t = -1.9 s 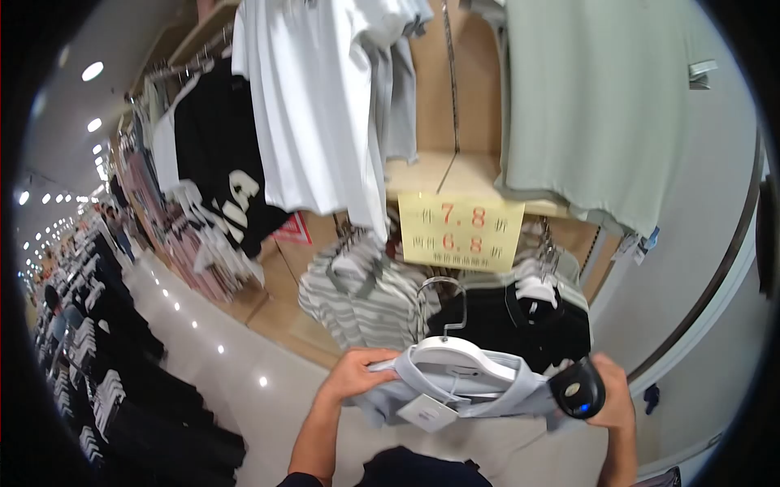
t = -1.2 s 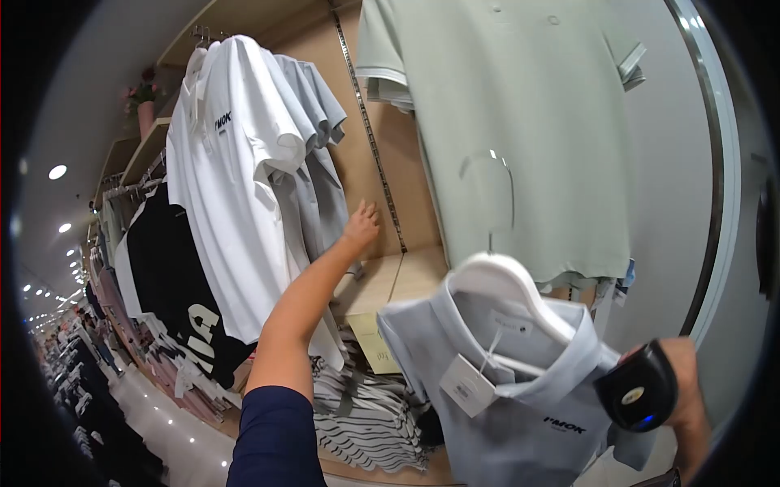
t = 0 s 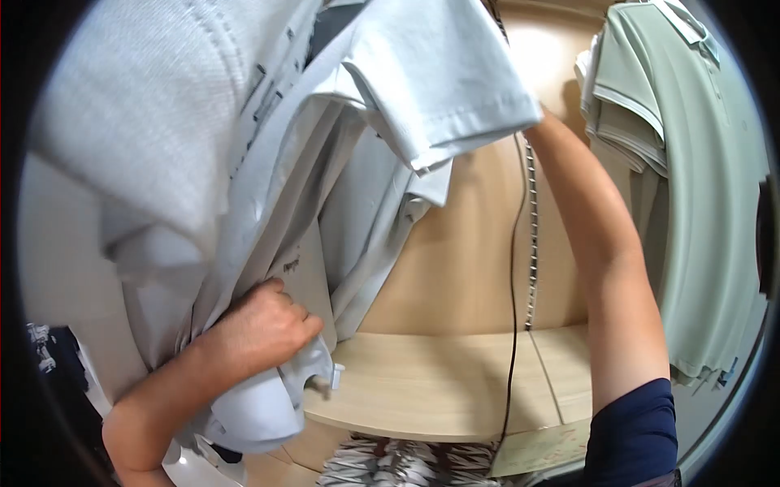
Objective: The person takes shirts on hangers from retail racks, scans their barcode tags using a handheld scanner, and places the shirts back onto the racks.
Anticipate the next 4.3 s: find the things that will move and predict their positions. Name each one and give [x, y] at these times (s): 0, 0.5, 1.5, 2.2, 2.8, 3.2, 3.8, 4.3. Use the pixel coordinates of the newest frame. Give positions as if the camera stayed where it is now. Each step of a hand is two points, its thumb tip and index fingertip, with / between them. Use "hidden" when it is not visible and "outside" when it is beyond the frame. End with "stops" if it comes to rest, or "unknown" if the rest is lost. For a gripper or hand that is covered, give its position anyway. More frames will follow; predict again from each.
black handheld barcode scanner: [594, 91] [709, 339] hidden hidden hidden hidden hidden hidden
bunch of white and grey polo shirts: [225, 207] [409, 320] [352, 402] stops
left hand: [294, 332]/[297, 329] [465, 471]/[487, 462] unknown
right hand: [448, 38]/[451, 40] [749, 288]/[717, 283] unknown

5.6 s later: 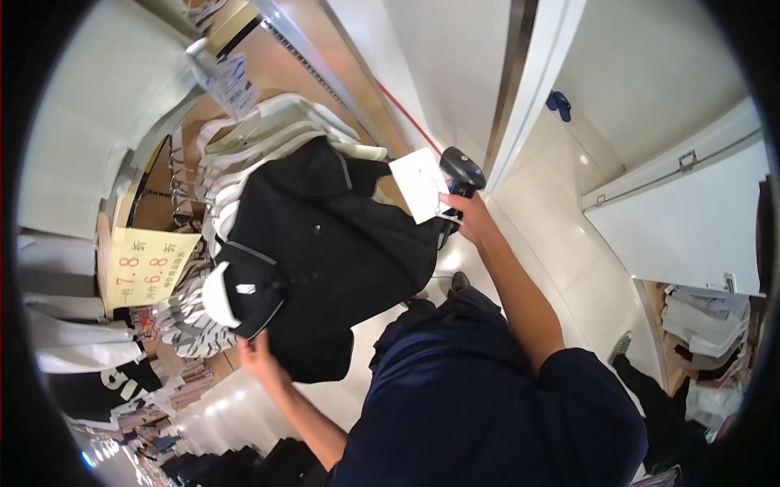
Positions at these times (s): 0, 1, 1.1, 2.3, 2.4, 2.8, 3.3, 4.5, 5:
black handheld barcode scanner: [462, 173] [374, 318] [376, 317] [410, 258] [406, 254] [374, 258] [351, 266] [406, 299] [461, 283]
black polo shirt on hanger: [323, 262] [359, 262] [360, 261] [311, 283] [287, 281] [272, 242] [281, 241] stops
black polo shirt on hanger: hidden [255, 240] [255, 240] [255, 240] [255, 240] [255, 240] [222, 234] [307, 377] [318, 372]
left hand: [263, 329]/[255, 321] [349, 310]/[346, 303] [351, 310]/[346, 302] [263, 288]/[255, 302] [234, 273]/[227, 295] [223, 251]/[223, 249] [230, 242]/[223, 227] [300, 393]/[294, 396] [301, 446]/[286, 439]
right hand: [442, 195]/[439, 182] [380, 345]/[376, 326] [382, 344]/[377, 326] [406, 283]/[411, 266] [401, 280]/[406, 268] [367, 281]/[375, 278] [343, 285]/[351, 284] [410, 320]/[420, 317] [453, 306]/[454, 300]

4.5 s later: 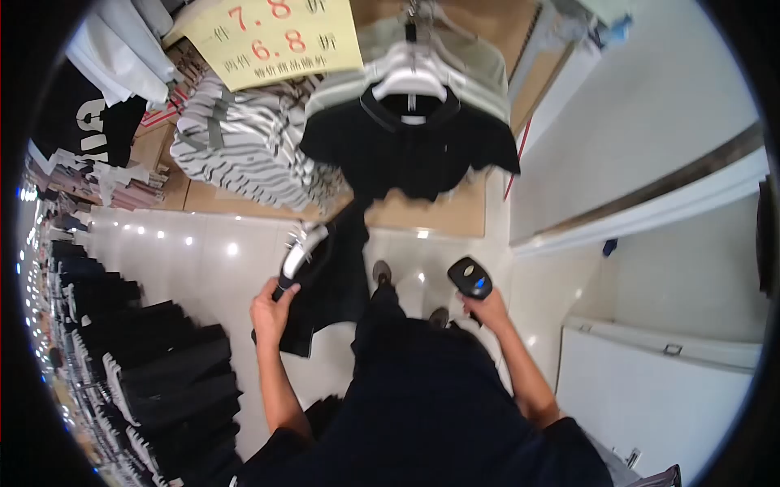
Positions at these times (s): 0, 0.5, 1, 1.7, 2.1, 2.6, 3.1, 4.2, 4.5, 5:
black handheld barcode scanner: [469, 279] [513, 300] [512, 311] [585, 269] [508, 307] [477, 309] [470, 238] [479, 231] [472, 230] [469, 234]
black polo shirt on hanger: [327, 278] [418, 280] [480, 250] [450, 272] [461, 244] [432, 241] [392, 238] [409, 144] stops
pale green polo shirt on hanger: [469, 97] [469, 97] [469, 97] [469, 97] [469, 97] [469, 97] [469, 97] [469, 97] [476, 91] [381, 105]
left hand: [296, 287]/[283, 285] [301, 355]/[285, 335] [247, 375]/[230, 316] [394, 302]/[383, 283] [441, 294]/[437, 280] [431, 280]/[426, 271] [395, 224]/[381, 204] [349, 63]/[349, 52] [372, 80]/[377, 65] [374, 106]/[384, 100]
right hand: [460, 298]/[467, 301] [495, 312]/[495, 308] [519, 304]/[499, 304] [558, 277]/[561, 268] [493, 334]/[503, 302] [466, 341]/[466, 322] [446, 258]/[452, 264] [455, 235]/[455, 241] [449, 233]/[449, 239] [447, 238]/[447, 245]

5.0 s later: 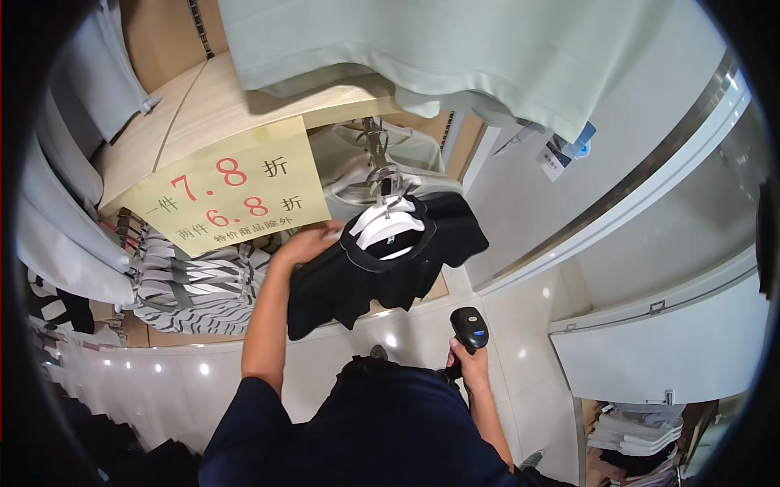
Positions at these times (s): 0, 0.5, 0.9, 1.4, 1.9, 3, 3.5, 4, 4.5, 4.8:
black handheld barcode scanner: [468, 331] [460, 327] [475, 343] [514, 341] [534, 335] [511, 392] [492, 353] [296, 260] [344, 322] [370, 352]
black polo shirt on hanger: [388, 270] [388, 270] [388, 270] [388, 270] [388, 270] [388, 270] [388, 270] [406, 255] [442, 249] [377, 276]
pale green polo shirt on hanger: [341, 231] [299, 389] [364, 418] [497, 364] [550, 333] [468, 330] [423, 382] [301, 380] [322, 288] [358, 210]
left hand: [340, 240]/[346, 230] [323, 399]/[309, 397] [329, 452]/[317, 458] [418, 484]/[381, 472] outside/[375, 473] [477, 378]/[466, 369] [397, 393]/[380, 390] [289, 376]/[276, 375] [305, 292]/[295, 285] [361, 215]/[352, 207]
right hand: [452, 341]/[453, 347] [449, 343]/[452, 346] [471, 369]/[473, 365] [506, 355]/[502, 355] [532, 332]/[523, 334] [519, 415]/[508, 400] [495, 377]/[491, 361] [323, 263]/[312, 245] [367, 317]/[353, 301] [403, 366]/[381, 336]

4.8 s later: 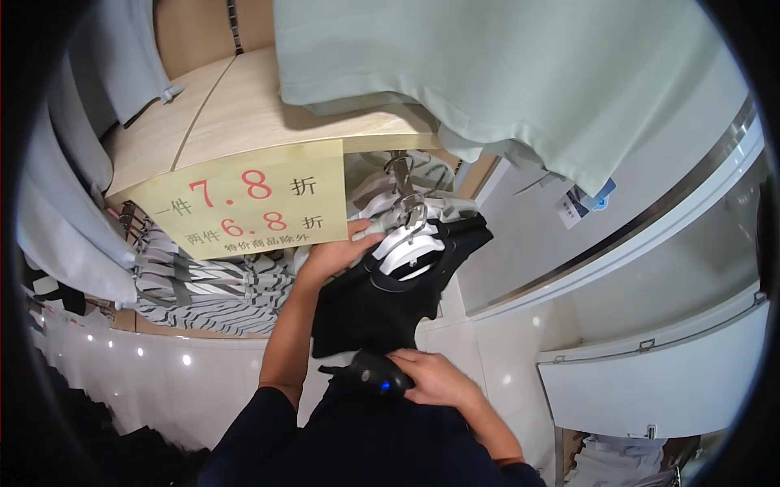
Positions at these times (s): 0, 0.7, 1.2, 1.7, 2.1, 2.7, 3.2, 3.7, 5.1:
black handheld barcode scanner: [375, 375] [417, 347] [427, 368] [452, 398] [483, 423] [499, 414] [489, 376] [532, 351] [572, 390]
pale green polo shirt on hanger: [372, 231] [455, 239] stops
pale green T-shirt on hanger: [340, 242] [361, 214] [351, 240] [326, 397] [358, 402] [351, 430] [423, 427] [528, 375] [519, 390]
left hand: [376, 239]/[366, 228] [343, 229]/[347, 209] [358, 238]/[367, 224] [330, 369]/[330, 362] [311, 364]/[303, 354] [336, 456]/[328, 461] outside [493, 482]/[480, 478] [499, 427]/[494, 415]
right hand: [405, 390]/[387, 361] [422, 365]/[423, 347] [431, 386]/[433, 365] [466, 411]/[459, 396] [492, 434]/[486, 420] [506, 428]/[499, 415] [486, 385]/[478, 383] [526, 355]/[521, 354] [560, 399]/[571, 382]

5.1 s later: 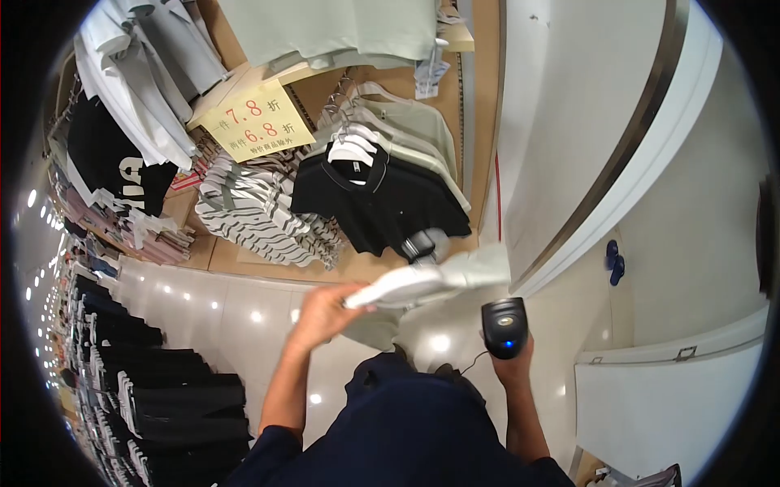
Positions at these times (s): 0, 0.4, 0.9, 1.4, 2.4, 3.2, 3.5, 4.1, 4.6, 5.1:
black handheld barcode scanner: [505, 328] [511, 298] [533, 265] [510, 176] [397, 110] [488, 138] [531, 201] [576, 351] [557, 292] [520, 332]
pale green polo shirt on hanger: [414, 161] [414, 161] [414, 161] [404, 173] [403, 186] [409, 166] stops
pale green T-shirt on hanger: [420, 290] [448, 317] [506, 282] [486, 214] [399, 147] [409, 154] stops
pale green T-shirt on hanger: [408, 136] [408, 136] [408, 136] [408, 136] hidden [442, 152] [488, 208] [542, 271] [549, 265] [550, 248]
left hand: [370, 308]/[369, 290] [399, 282]/[402, 262] [367, 114]/[368, 121] [349, 135]/[360, 128] [339, 144]/[358, 131] [330, 141]/[343, 132] [395, 171]/[398, 159] [534, 226]/[529, 218] [538, 219]/[531, 217] [520, 193]/[514, 195]
right hand: [486, 335]/[502, 313] [483, 313]/[496, 309] [521, 277]/[536, 269] [493, 185]/[510, 182] [392, 121]/[404, 105] [475, 163]/[486, 146] [518, 216]/[528, 192] [557, 364]/[571, 353] [534, 298]/[544, 294] [511, 348]/[521, 334]

